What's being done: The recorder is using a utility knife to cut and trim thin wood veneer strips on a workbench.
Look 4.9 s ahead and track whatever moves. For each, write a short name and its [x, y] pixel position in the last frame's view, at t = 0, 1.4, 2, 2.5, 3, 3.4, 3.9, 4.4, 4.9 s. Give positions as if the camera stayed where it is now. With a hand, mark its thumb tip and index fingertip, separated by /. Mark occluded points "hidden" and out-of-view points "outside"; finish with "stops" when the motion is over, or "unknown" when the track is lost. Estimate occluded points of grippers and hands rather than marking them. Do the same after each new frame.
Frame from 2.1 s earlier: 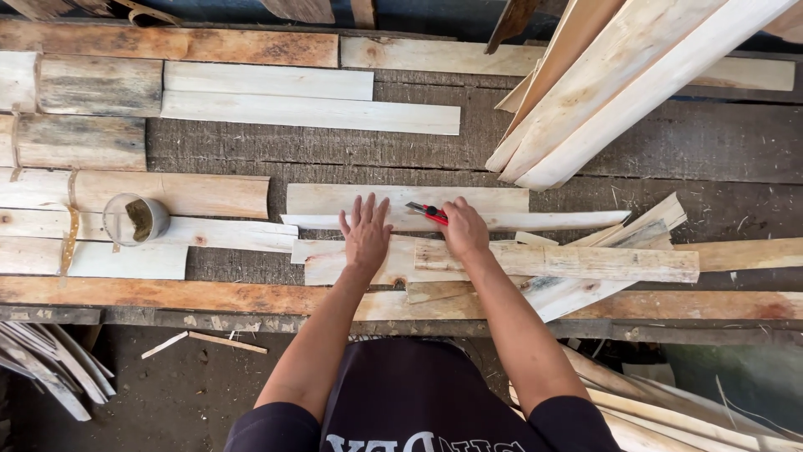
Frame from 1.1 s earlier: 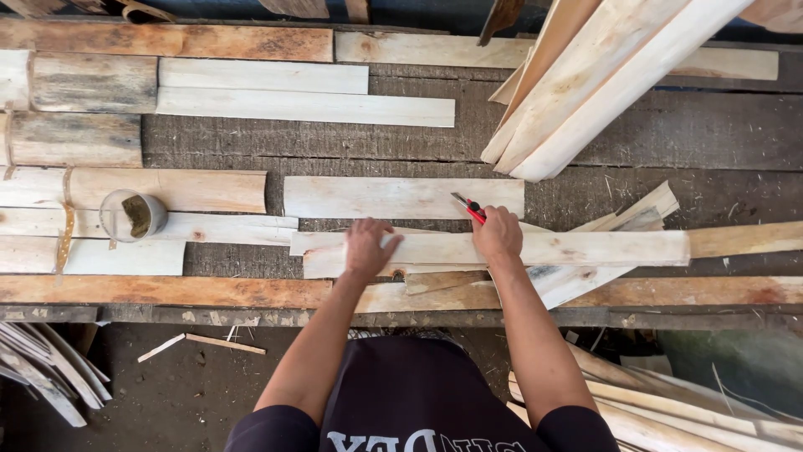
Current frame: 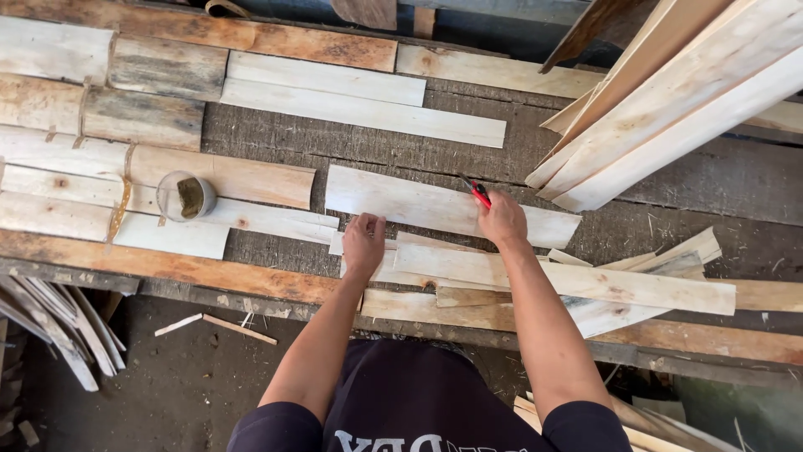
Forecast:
red utility knife: [478, 192] [356, 131] [352, 124] [345, 135] [332, 146] stops
wide pale veneer sheet: [452, 208] [334, 153] [329, 146] stops
left hand: [382, 218]/[377, 225] [300, 180]/[285, 147] [303, 180]/[290, 148] stops
right hand: [478, 200]/[484, 197] [352, 140]/[369, 140] [350, 133]/[364, 131] [340, 142]/[356, 131] [327, 171]/[344, 126] stops

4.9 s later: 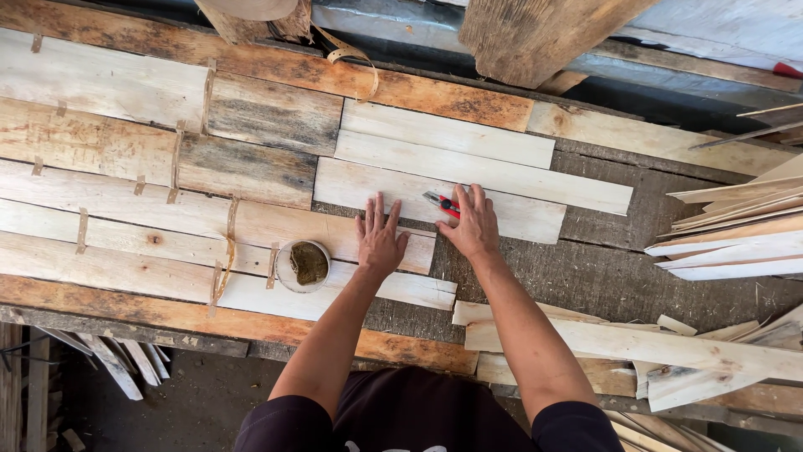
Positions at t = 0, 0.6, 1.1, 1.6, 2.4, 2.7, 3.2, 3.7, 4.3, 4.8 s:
red utility knife: [444, 203] [483, 217] [565, 217] [567, 212] [569, 210] [571, 210] [570, 209] [580, 227] [525, 299] [495, 328]
left hand: [408, 233]/[396, 198] [417, 224]/[401, 190] [421, 216]/[408, 182] [445, 227]/[457, 199] [453, 231]/[459, 199] [452, 232]/[459, 198] [454, 233]/[462, 199] [448, 230]/[449, 213] [470, 301]/[470, 294] [468, 299]/[477, 296]
right hand: [436, 229]/[459, 186] [476, 226]/[497, 201] [553, 221]/[560, 219] [553, 213]/[558, 222] [552, 211]/[559, 221] [555, 211]/[559, 219] [553, 211]/[558, 219] [569, 226]/[569, 229] [506, 314]/[532, 302] [495, 367]/[510, 313]

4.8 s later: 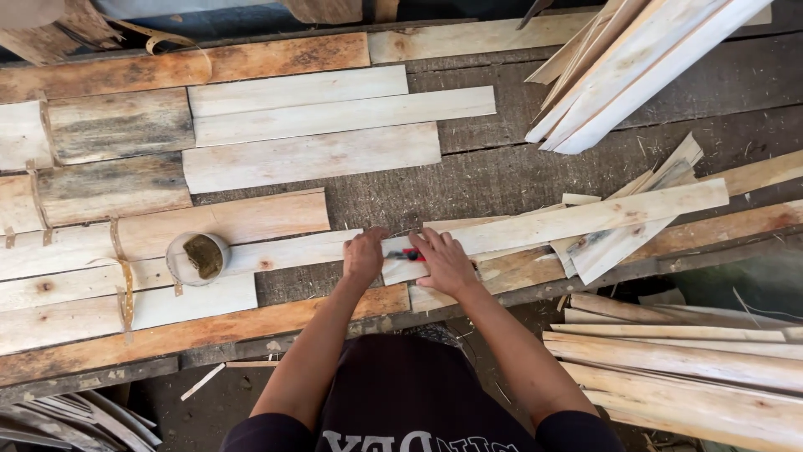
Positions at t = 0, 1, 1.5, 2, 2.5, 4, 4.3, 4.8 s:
red utility knife: [406, 255] [459, 238] [445, 240] [421, 219] [415, 208] [350, 194] stops
narrow yellowish veneer strip with knot: [399, 244] [450, 227] [452, 215] [448, 211] [439, 200] [431, 188] stops
left hand: [378, 240]/[387, 234] [387, 239]/[380, 233] [352, 243]/[355, 238] [358, 243]/[350, 236] [360, 250]/[334, 228] [277, 231]/[265, 207] [279, 229]/[269, 205] [283, 228]/[273, 204]
right hand: [419, 290]/[415, 236] [455, 264]/[470, 228] [443, 246]/[459, 221] [426, 232]/[427, 196] [419, 222]/[421, 183] [343, 205]/[353, 205] [346, 202]/[356, 205] [340, 207]/[354, 210]

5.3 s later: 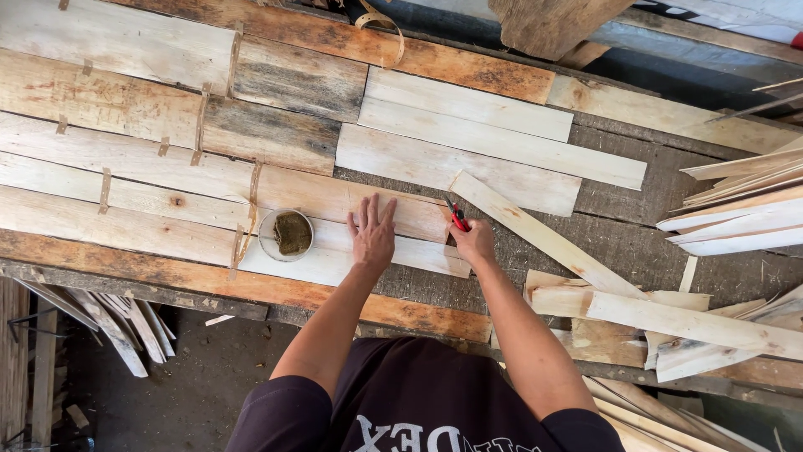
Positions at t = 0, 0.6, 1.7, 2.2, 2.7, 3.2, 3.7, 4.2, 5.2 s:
red utility knife: [457, 216] [455, 216] [468, 232] [436, 253] [429, 251] [430, 249] [437, 250] [448, 251] [493, 262]
left hand: [392, 225]/[392, 199] [395, 224]/[392, 198] [408, 246]/[394, 196] [412, 246]/[397, 196] stops
right hand: [449, 225]/[456, 232] [447, 225]/[454, 233] [465, 241]/[474, 240] [452, 264]/[441, 246] [450, 261]/[438, 245] [452, 260]/[438, 244] [466, 260]/[446, 243] [477, 260]/[457, 246] [525, 276]/[503, 259]

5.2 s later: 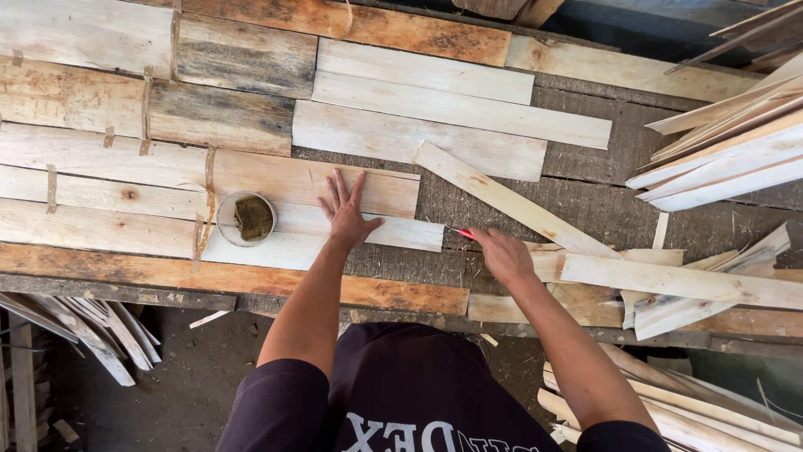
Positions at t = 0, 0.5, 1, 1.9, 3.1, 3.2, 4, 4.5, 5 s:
red utility knife: [463, 232] [430, 216] [428, 212] [426, 207] [442, 164] [435, 161] [408, 183] [408, 207] [408, 225]
narrow yellowish veneer strip with knot: [517, 205] [517, 205] [517, 205] [517, 205] [492, 180] [484, 177] stops
left hand: [383, 224]/[362, 171] [380, 225]/[359, 172] [379, 224]/[358, 171] [378, 221]/[357, 172] [371, 200]/[355, 167] [371, 203]/[349, 164] [372, 201]/[347, 164] [361, 214]/[345, 184] [362, 233]/[346, 200]
right hand: [494, 242]/[472, 229] [425, 228]/[432, 215] [436, 225]/[441, 219] [420, 220]/[434, 220] [444, 183]/[450, 159] [436, 179]/[443, 155] [410, 190]/[410, 179] [414, 215]/[417, 210] [419, 236]/[416, 224]

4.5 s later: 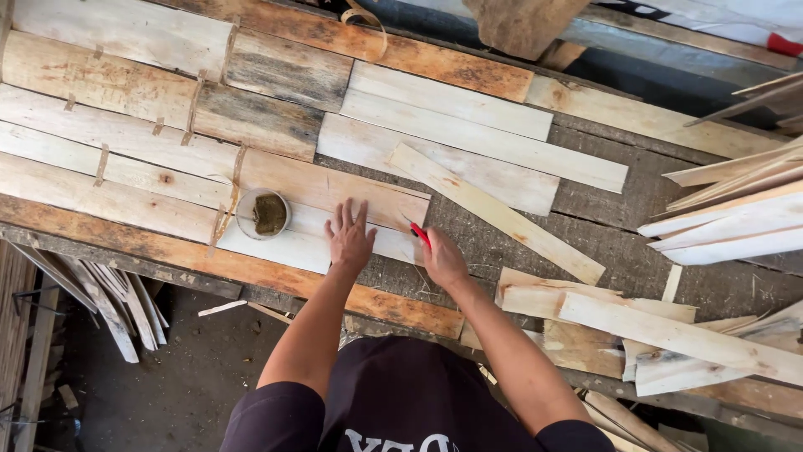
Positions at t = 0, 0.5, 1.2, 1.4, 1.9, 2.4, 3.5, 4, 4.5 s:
red utility knife: [418, 232] [415, 249] [348, 211] [358, 215] [359, 213] [429, 185] [360, 192] stops
narrow yellowish veneer strip with knot: [496, 212] [496, 212] [496, 212] [496, 212] [496, 212] [493, 221] [433, 210] stops
clear plastic cup with brown sponge: [263, 213] [263, 213] [263, 220] [230, 213] [217, 210] stops
left hand: [374, 231]/[364, 201] [371, 249]/[362, 216] [325, 235]/[331, 214] [301, 218]/[297, 199] [324, 219]/[326, 198] stops
right hand: [422, 240]/[426, 237] [424, 261]/[423, 249] [351, 223]/[354, 210] [360, 226]/[368, 211] [361, 224]/[366, 212] [428, 203]/[436, 180] [370, 211]/[362, 182] stops

